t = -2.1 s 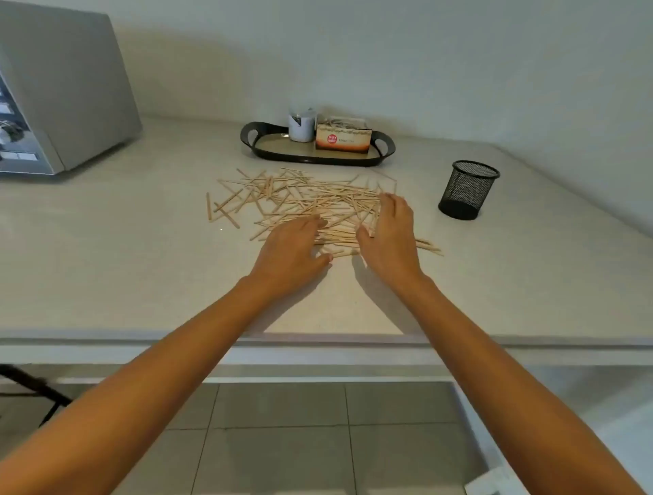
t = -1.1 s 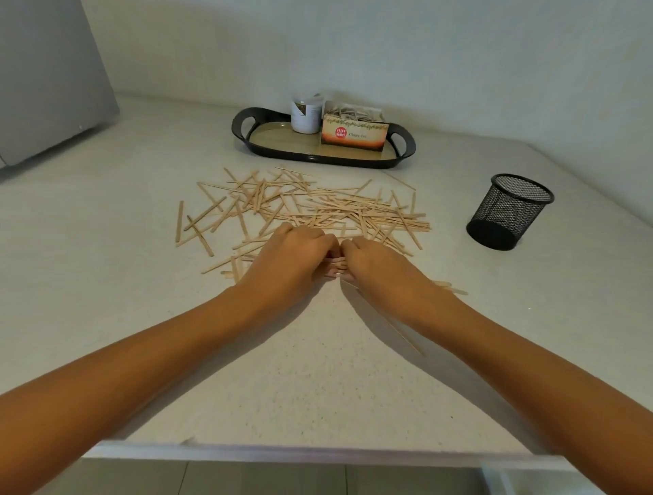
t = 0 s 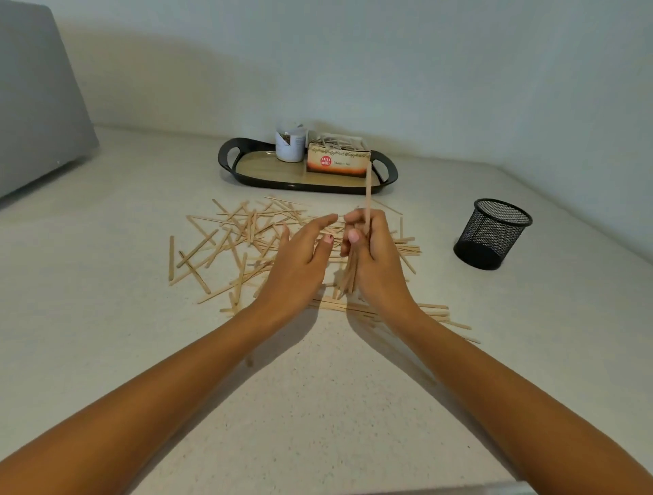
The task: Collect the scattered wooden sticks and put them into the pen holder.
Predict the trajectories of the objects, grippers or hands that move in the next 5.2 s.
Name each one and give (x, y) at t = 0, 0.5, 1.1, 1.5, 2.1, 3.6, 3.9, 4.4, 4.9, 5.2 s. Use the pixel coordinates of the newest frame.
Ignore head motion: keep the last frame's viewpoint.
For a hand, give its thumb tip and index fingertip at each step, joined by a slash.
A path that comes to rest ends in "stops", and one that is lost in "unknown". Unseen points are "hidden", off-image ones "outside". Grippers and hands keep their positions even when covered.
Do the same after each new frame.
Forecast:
bundle of wooden sticks: (357, 250) (353, 260) (348, 250) (330, 259) (312, 238) (499, 233) stops
left hand: (329, 234)/(339, 213) (316, 254)/(334, 241) (322, 244)/(339, 231) (335, 249)/(358, 253) (299, 229)/(318, 226) (393, 301)/(392, 269) (392, 305)/(388, 264) (339, 319)/(331, 269) (307, 287)/(282, 245) (301, 281)/(288, 247)
right hand: (353, 228)/(345, 218) (356, 231)/(350, 223) (339, 243)/(332, 244) (324, 269)/(309, 254) (336, 257)/(329, 245) (519, 215)/(517, 207) (457, 214)/(454, 208) (331, 320)/(347, 268) (331, 283)/(338, 218) (306, 271)/(313, 229)

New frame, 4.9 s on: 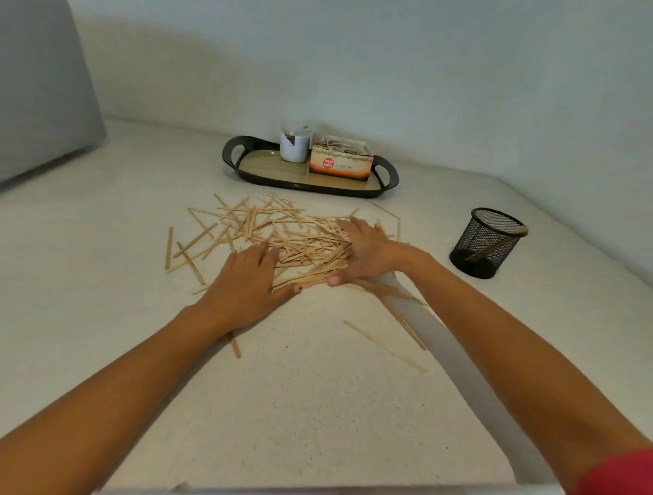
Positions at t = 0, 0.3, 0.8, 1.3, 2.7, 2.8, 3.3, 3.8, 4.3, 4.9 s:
bundle of wooden sticks: (311, 261) (299, 259) (296, 257) (333, 223) (341, 225) (352, 213) (360, 222) (368, 205) (344, 241) (363, 232)
small bunch of wooden sticks: hidden hidden hidden hidden (310, 218) (300, 208) (324, 214) (321, 211) (319, 215) (335, 226)
left hand: (300, 283)/(279, 241) (295, 277)/(284, 243) (273, 255)/(281, 223) (272, 235)/(260, 199) (306, 218)/(309, 220) (290, 211)/(301, 220) (337, 219)/(336, 219) (336, 217)/(333, 204) (324, 215)/(337, 214) (337, 229)/(346, 227)
right hand: (325, 282)/(336, 218) (301, 268)/(311, 228) (308, 258)/(305, 252) (334, 229)/(330, 228) (349, 237)/(342, 232) (354, 228)/(350, 225) (351, 211)/(342, 215) (351, 202)/(344, 202) (338, 222)/(335, 212) (357, 212)/(354, 209)

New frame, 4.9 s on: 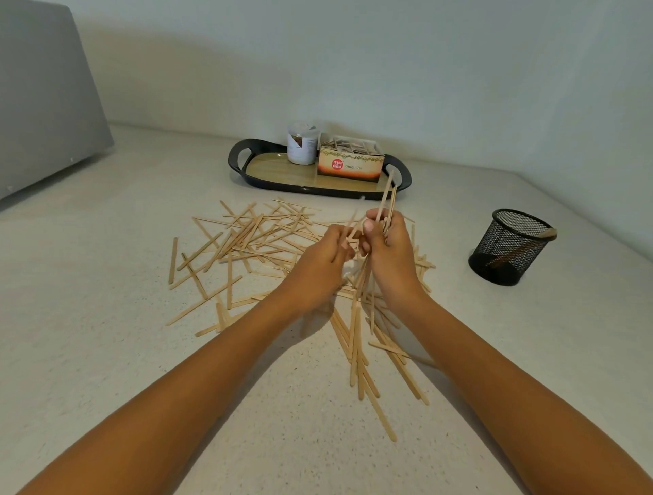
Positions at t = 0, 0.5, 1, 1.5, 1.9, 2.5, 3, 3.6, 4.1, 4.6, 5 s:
bundle of wooden sticks: (375, 240) (400, 213) (400, 221) (384, 252) (378, 268) (366, 265) (370, 245) (394, 229) (385, 249) (391, 254) (379, 237)
small bunch of wooden sticks: (345, 234) (330, 222) (333, 227) (329, 220) (328, 223) (330, 228) (331, 232) hidden hidden hidden hidden
left hand: (347, 237)/(357, 235) (342, 225)/(349, 232) (344, 232)/(353, 235) (345, 225)/(348, 236) (341, 222)/(350, 237) (341, 228)/(345, 221) (344, 236)/(341, 213) (360, 259)/(353, 215) (346, 280)/(352, 249) (378, 286)/(382, 263) (361, 249)/(372, 268)
right hand: (369, 218)/(365, 215) (386, 196)/(389, 201) (393, 193)/(398, 199) (375, 191)/(376, 236) (365, 206)/(372, 247) (349, 232)/(358, 264) (350, 220)/(356, 254) (389, 197)/(378, 235) (369, 215)/(368, 240) (378, 207)/(389, 243) (387, 180)/(379, 206)

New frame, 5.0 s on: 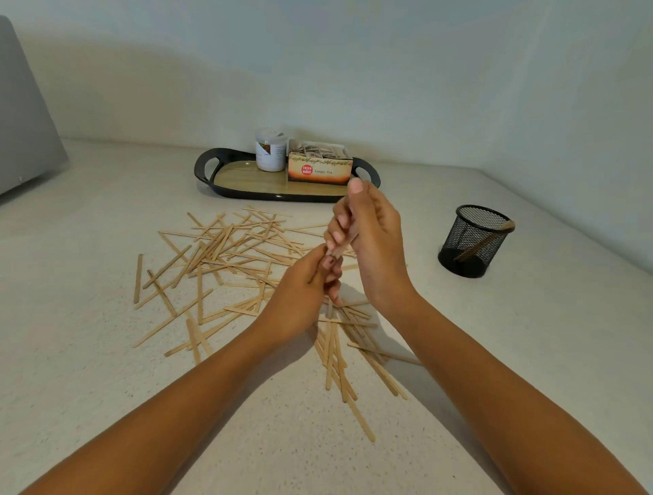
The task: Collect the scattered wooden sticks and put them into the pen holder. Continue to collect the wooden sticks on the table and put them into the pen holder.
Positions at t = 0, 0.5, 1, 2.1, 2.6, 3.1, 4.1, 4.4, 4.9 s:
bundle of wooden sticks: (345, 241) (351, 248) (486, 194) (477, 242) (477, 242) (477, 242) hidden hidden hidden
left hand: (331, 253)/(342, 271) (328, 257)/(342, 274) (342, 291)/(344, 267) (341, 286)/(351, 272) (280, 340)/(280, 286) (238, 293)/(206, 235) (253, 261)/(263, 243) (257, 262)/(271, 246) (275, 270)/(269, 229)
right hand: (349, 184)/(343, 210) (375, 227)/(360, 229) (519, 199)/(498, 180) (361, 275)/(373, 256) (274, 331)/(287, 283) (332, 269)/(370, 233) (302, 245)/(283, 237) (266, 283)/(275, 240) (306, 268)/(301, 262)

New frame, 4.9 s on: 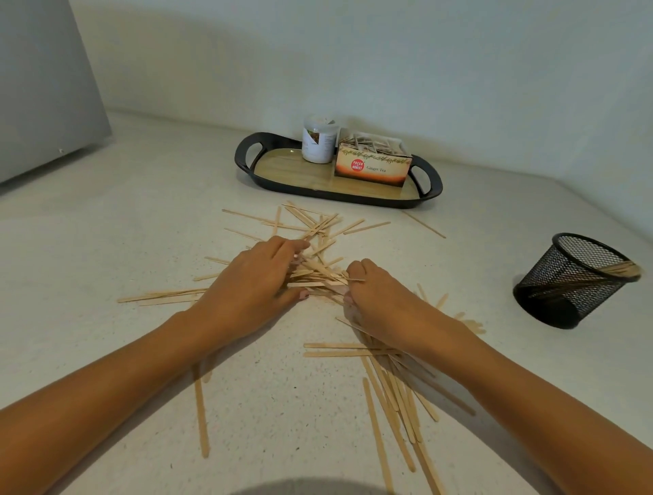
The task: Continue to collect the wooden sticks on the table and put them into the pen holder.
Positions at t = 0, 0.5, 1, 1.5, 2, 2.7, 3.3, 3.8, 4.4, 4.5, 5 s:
bundle of wooden sticks: (321, 277) (364, 214) (407, 194) (395, 250) (382, 251) (423, 233) (411, 260) (422, 252) (416, 255) (427, 239) (424, 243)
left hand: (313, 288)/(311, 238) (302, 256)/(296, 203) (320, 273)/(310, 212) (319, 290)/(314, 231) (322, 301)/(314, 240) (324, 299)/(317, 246) (324, 300)/(320, 250) (323, 301)/(322, 254) (324, 301)/(322, 254) (323, 300)/(322, 254) (322, 312)/(336, 253)
right hand: (350, 291)/(345, 281) (377, 240)/(369, 237) (391, 207)/(382, 194) (391, 212)/(383, 207) (365, 240)/(358, 216) (401, 199)/(406, 209) (384, 221)/(405, 255) (394, 210)/(423, 241) (379, 234)/(410, 260) (386, 217)/(415, 246) (390, 211)/(421, 242)

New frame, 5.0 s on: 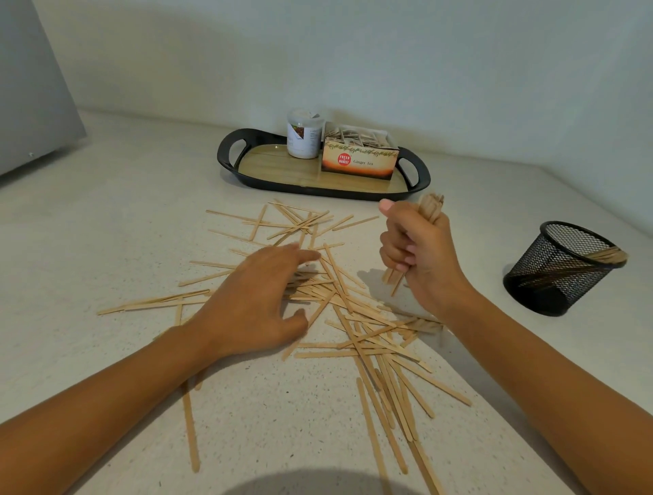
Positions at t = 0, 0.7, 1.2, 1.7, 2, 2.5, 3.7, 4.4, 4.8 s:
bundle of wooden sticks: (413, 239) (393, 248) (397, 284) (380, 316) (356, 308) (344, 292) (572, 264) (578, 273) (578, 273)
bundle of wooden sticks: hidden hidden hidden hidden hidden (390, 373) (390, 373) (382, 367) (363, 332)
left hand: (313, 313)/(325, 251) (374, 299)/(381, 314) (359, 308)/(406, 299) (402, 323)/(415, 333) (336, 259)/(362, 289) (314, 265)/(346, 274) (373, 361)/(375, 310) (353, 337)/(369, 300) (323, 314)/(322, 276)
right hand: (378, 207)/(410, 238) (336, 215)/(381, 267) (340, 260)/(385, 310) (353, 323)/(354, 331) (340, 333)/(336, 339) (382, 329)/(376, 307) (601, 247)/(597, 233) (360, 407)/(385, 297) (367, 337)/(390, 259)

